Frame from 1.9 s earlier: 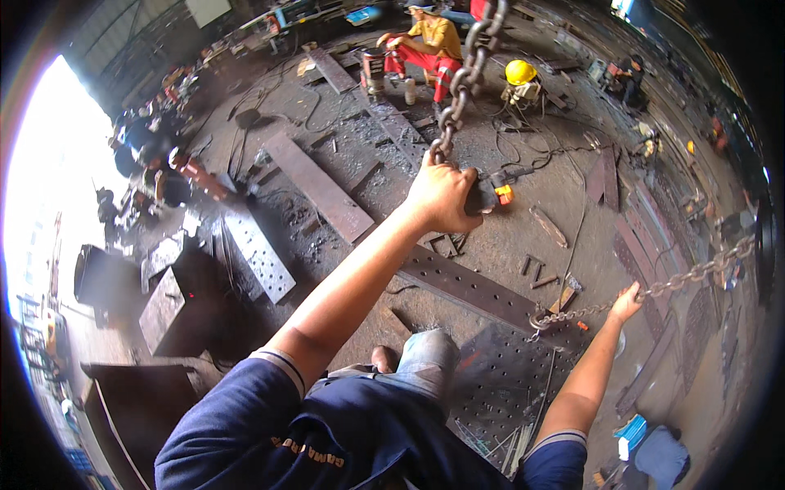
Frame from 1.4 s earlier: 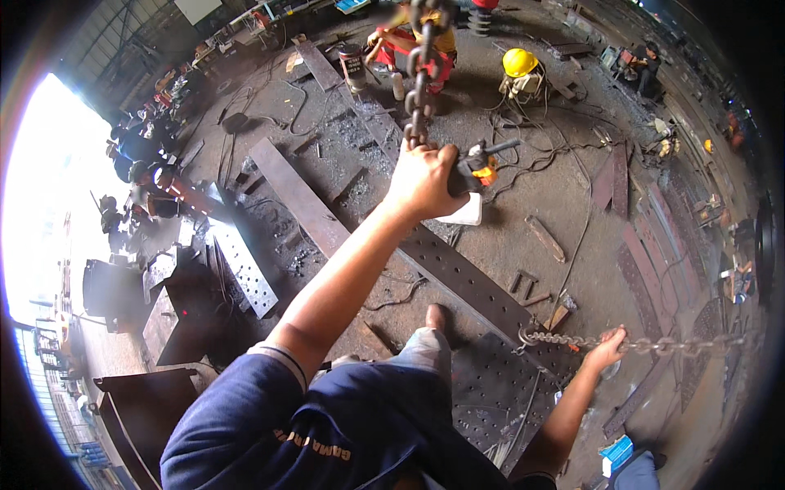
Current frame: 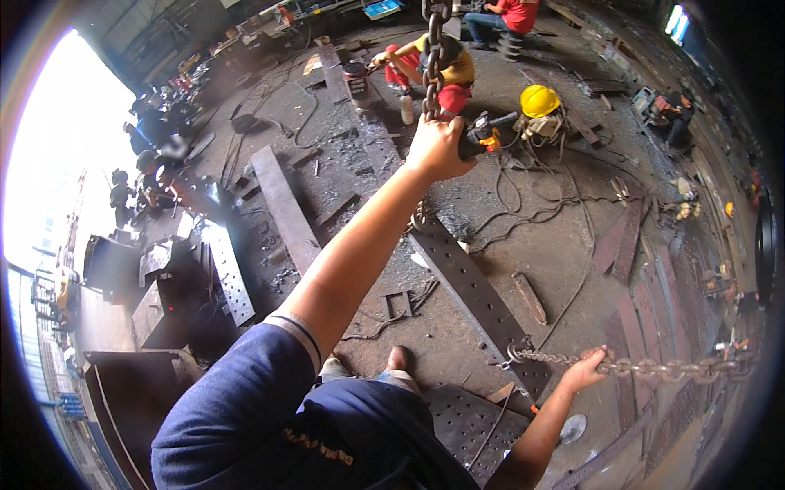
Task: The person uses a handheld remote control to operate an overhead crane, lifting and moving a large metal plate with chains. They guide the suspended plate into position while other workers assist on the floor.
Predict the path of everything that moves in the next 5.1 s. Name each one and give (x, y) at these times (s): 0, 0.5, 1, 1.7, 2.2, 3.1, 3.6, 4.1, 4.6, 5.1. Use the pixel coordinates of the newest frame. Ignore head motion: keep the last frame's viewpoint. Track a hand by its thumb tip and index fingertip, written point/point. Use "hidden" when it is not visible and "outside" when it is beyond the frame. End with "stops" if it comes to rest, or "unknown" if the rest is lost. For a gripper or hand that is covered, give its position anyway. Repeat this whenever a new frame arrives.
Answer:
yellow crane remote control: (480, 137) (420, 102) (359, 79) (290, 61) (263, 53) (260, 49) (268, 55) (277, 62) (296, 63) (311, 68)
long steel plate with drilled holes: (472, 294) (444, 255) (375, 201) (289, 145) (267, 124) (239, 84) (258, 84) (272, 94) (291, 106) (311, 117)
steel lifting chain with hook: (434, 71) (375, 67) (338, 81) (291, 70) (263, 64) (301, 38) (308, 34) (314, 27) (332, 27) (373, 26)
steel lifting chain with hook: (619, 366) (601, 318) (552, 249) (436, 161) (376, 108) (306, 49) (348, 59) (383, 86) (431, 123) (473, 170)
left hand: (470, 161)/(457, 130) (419, 126)/(404, 104) (358, 95)/(345, 78) (288, 71)/(280, 63) (262, 63)/(255, 58) (254, 59)/(254, 50) (261, 64)/(264, 53) (269, 70)/(276, 59) (291, 69)/(296, 59) (316, 64)/(327, 62)
right hand: (603, 348)/(598, 352) (585, 299)/(580, 306) (529, 232)/(524, 242) (416, 158)/(413, 165) (347, 122)/(350, 128) (304, 49)/(307, 68) (343, 63)/(340, 78) (380, 84)/(370, 100) (422, 116)/(407, 132) (470, 153)/(451, 169)

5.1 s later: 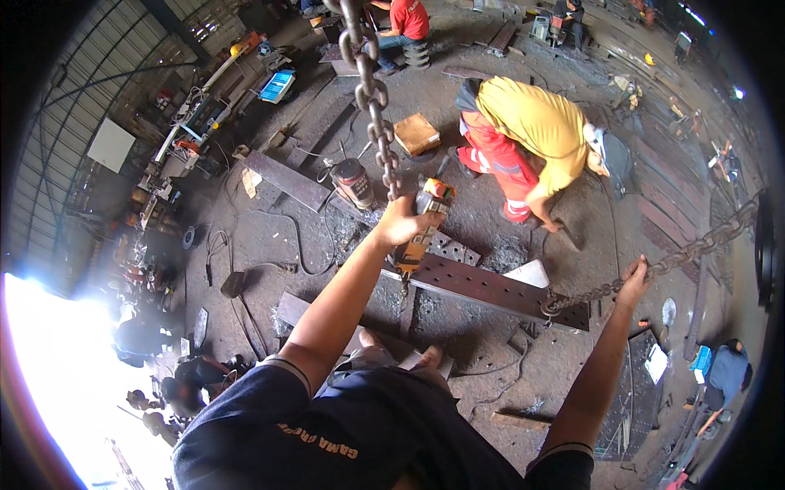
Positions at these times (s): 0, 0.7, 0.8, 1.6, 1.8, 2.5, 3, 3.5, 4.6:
yellow crane remote control: (422, 225) (429, 267) (417, 286) (371, 285) (371, 284) (332, 115) (343, 65) (344, 57) (432, 23)
long steel plate with drilled holes: (485, 288) (498, 290) (489, 285) (458, 266) (453, 262) (418, 258) (412, 251) (409, 243) (435, 224)
steel lifting chain with hook: (375, 113) (409, 119) (401, 117) (401, 117) (401, 117) (344, 51) (327, 75) (340, 118) (400, 130)
steel lifting chain with hook: (656, 269) (664, 267) (660, 274) (644, 247) (636, 241) (612, 210) (599, 194) (595, 190) (611, 183)
left hand: (439, 221)/(431, 206) (436, 253)/(436, 237) (421, 269)/(428, 266) (368, 278)/(383, 278) (364, 280)/(379, 278) (331, 117)/(329, 103) (353, 75)/(330, 60) (354, 77)/(329, 63) (430, 48)/(405, 29)
right hand: (643, 255)/(635, 270) (652, 255)/(646, 266) (656, 257)/(649, 269) (633, 235)/(626, 247) (625, 227)/(618, 241) (591, 204)/(587, 219) (572, 197)/(571, 208) (573, 187)/(570, 202) (616, 157)/(613, 172)

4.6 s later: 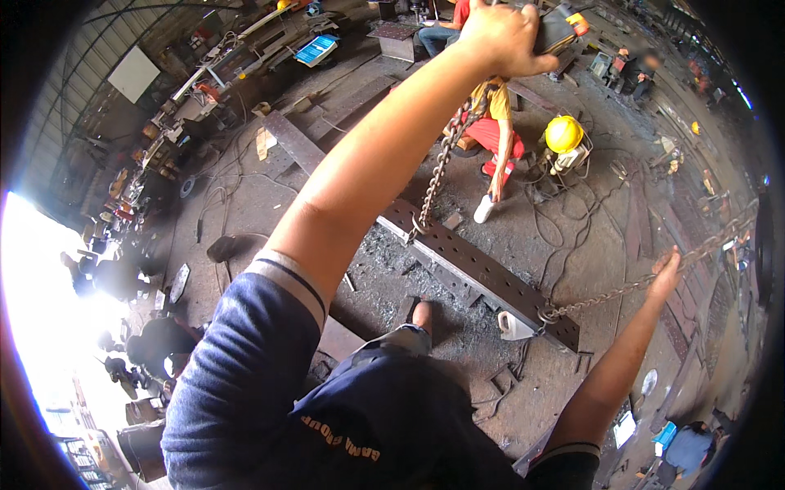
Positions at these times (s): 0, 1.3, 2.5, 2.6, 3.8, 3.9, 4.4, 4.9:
yellow crane remote control: (558, 29) hidden outside outside hidden hidden outside outside
long steel plate with drilled holes: (476, 269) (574, 194) (535, 151) (533, 150) (462, 111) (458, 104) (449, 67) (434, 55)
steel lifting chain with hook: (451, 135) (489, 99) (463, 67) (462, 67) (416, 62) (409, 64) (389, 56) (378, 50)
steel lifting chain with hook: (662, 272) (678, 202) (652, 168) (650, 167) (583, 119) (577, 113) (558, 83) (545, 79)
left hand: (546, 58)/(520, 22) (581, 38)/(564, 11) (533, 9)/outside (532, 8)/outside outside outside outside outside
right hand: (676, 248)/(667, 262) (677, 185)/(675, 201) (652, 150)/(651, 166) (652, 149)/(650, 165) (593, 91)/(592, 105) (585, 87)/(584, 101) (544, 76)/(546, 87) (520, 76)/(521, 84)

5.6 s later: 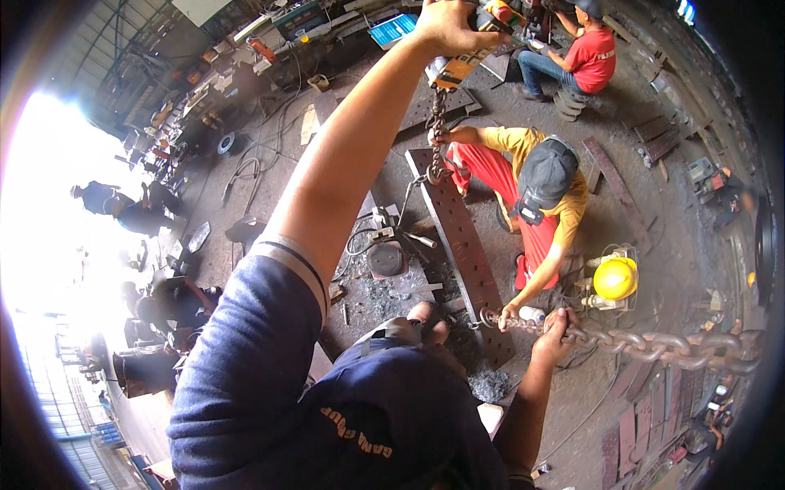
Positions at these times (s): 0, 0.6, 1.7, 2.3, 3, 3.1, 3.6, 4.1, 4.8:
yellow crane remote control: (472, 43) (484, 61) (486, 73) (495, 85) (549, 81) (567, 72) (522, 72) (523, 49) hidden
long steel plate with drilled holes: (461, 247) (464, 248) (479, 240) (468, 235) (457, 230) (454, 231) (467, 237) (435, 246) (451, 268)
steel lifting chain with hook: (438, 110) (446, 124) (447, 54) (445, 140) (436, 166) (465, 67) (481, 88) (497, 111) hidden
steel lifting chain with hook: (595, 337) (589, 356) (648, 367) (613, 360) (606, 360) (605, 361) (599, 365) (582, 367) (566, 349)
left hand: (500, 34)/(481, 21) (513, 59)/(489, 46) (498, 90)/(478, 69) (500, 104)/(478, 88) (553, 101)/(541, 58) (574, 87)/(557, 45) (552, 14)/outside (549, 41)/(525, 14) unknown
right hand: (559, 311)/(561, 311) (559, 321)/(554, 331) (622, 336)/(611, 335) (620, 339)/(608, 344) (675, 375)/(656, 358) (671, 368)/(648, 360) (653, 364)/(631, 368) (640, 364)/(618, 374) (619, 346)/(606, 353)

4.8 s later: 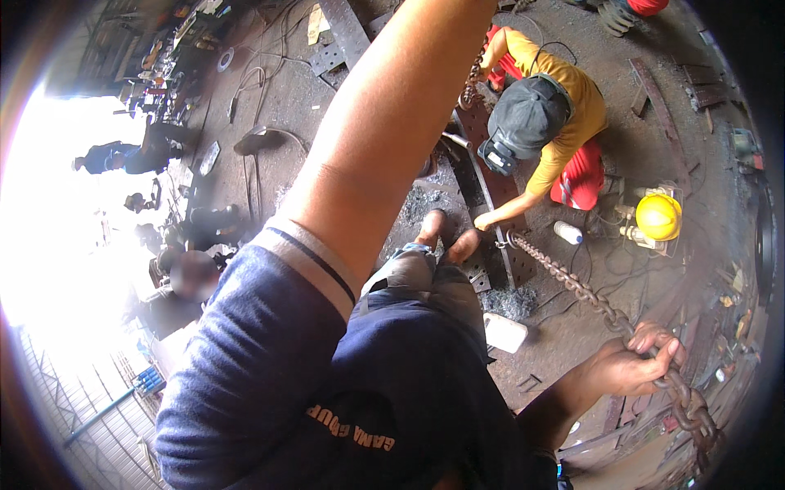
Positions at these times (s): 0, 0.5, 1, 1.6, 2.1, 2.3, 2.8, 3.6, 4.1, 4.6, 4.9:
long steel plate with drilled holes: (493, 186) (495, 194) (495, 193) (487, 176) (481, 165) (480, 161) (472, 159) (460, 156) (466, 157) (459, 149) (449, 157)
steel lifting chain with hook: hidden hidden hidden (468, 74) (459, 58) (456, 53) (446, 48) (440, 48) (443, 53) (435, 52) (422, 65)
steel lifting chain with hook: (619, 321) (621, 319) (613, 329) (611, 336) (595, 338) (593, 340) (577, 344) (557, 355) (557, 357) (544, 351) (560, 356)
right hand: (675, 341)/(659, 342) (666, 319)/(651, 326) (647, 322)/(634, 330) (629, 319)/(617, 329) (614, 321)/(602, 331) (615, 320)/(603, 331) (603, 334)/(588, 343) (579, 338)/(560, 349) (575, 330)/(557, 342) (562, 329)/(544, 340) (573, 325)/(555, 337)

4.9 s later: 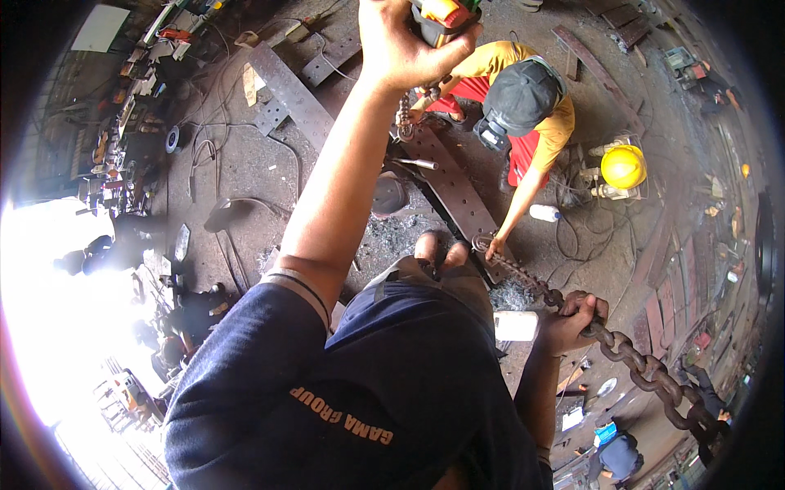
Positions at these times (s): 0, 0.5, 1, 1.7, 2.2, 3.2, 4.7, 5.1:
yellow crane remote control: (442, 17) (423, 34) (438, 90) (461, 61) (441, 25) (440, 23) (436, 18) (427, 24)
long steel plate with drilled holes: (448, 187) (450, 183) (456, 188) (459, 198) (471, 179) (458, 168) (444, 137) (443, 146)
steel lifting chain with hook: (404, 108) (400, 114) (387, 29) (417, 12) (427, 104) (416, 88) (407, 53) (406, 60)
steel lifting chain with hook: (589, 325) (598, 310) (603, 287) (600, 307) (599, 301) (599, 289) (608, 291) (609, 285)
left hand: (471, 29)/outside (475, 47)/(449, 4) (465, 118)/(447, 62) (486, 93)/(471, 49) (483, 50)/(468, 9) (487, 16)/outside outside outside
right hand: (591, 294)/(579, 311) (603, 281)/(590, 295) (607, 260)/(597, 269) (594, 275)/(582, 290) (601, 270)/(591, 287) (605, 269)/(595, 284) (629, 285)/(618, 296) (624, 272)/(614, 284)

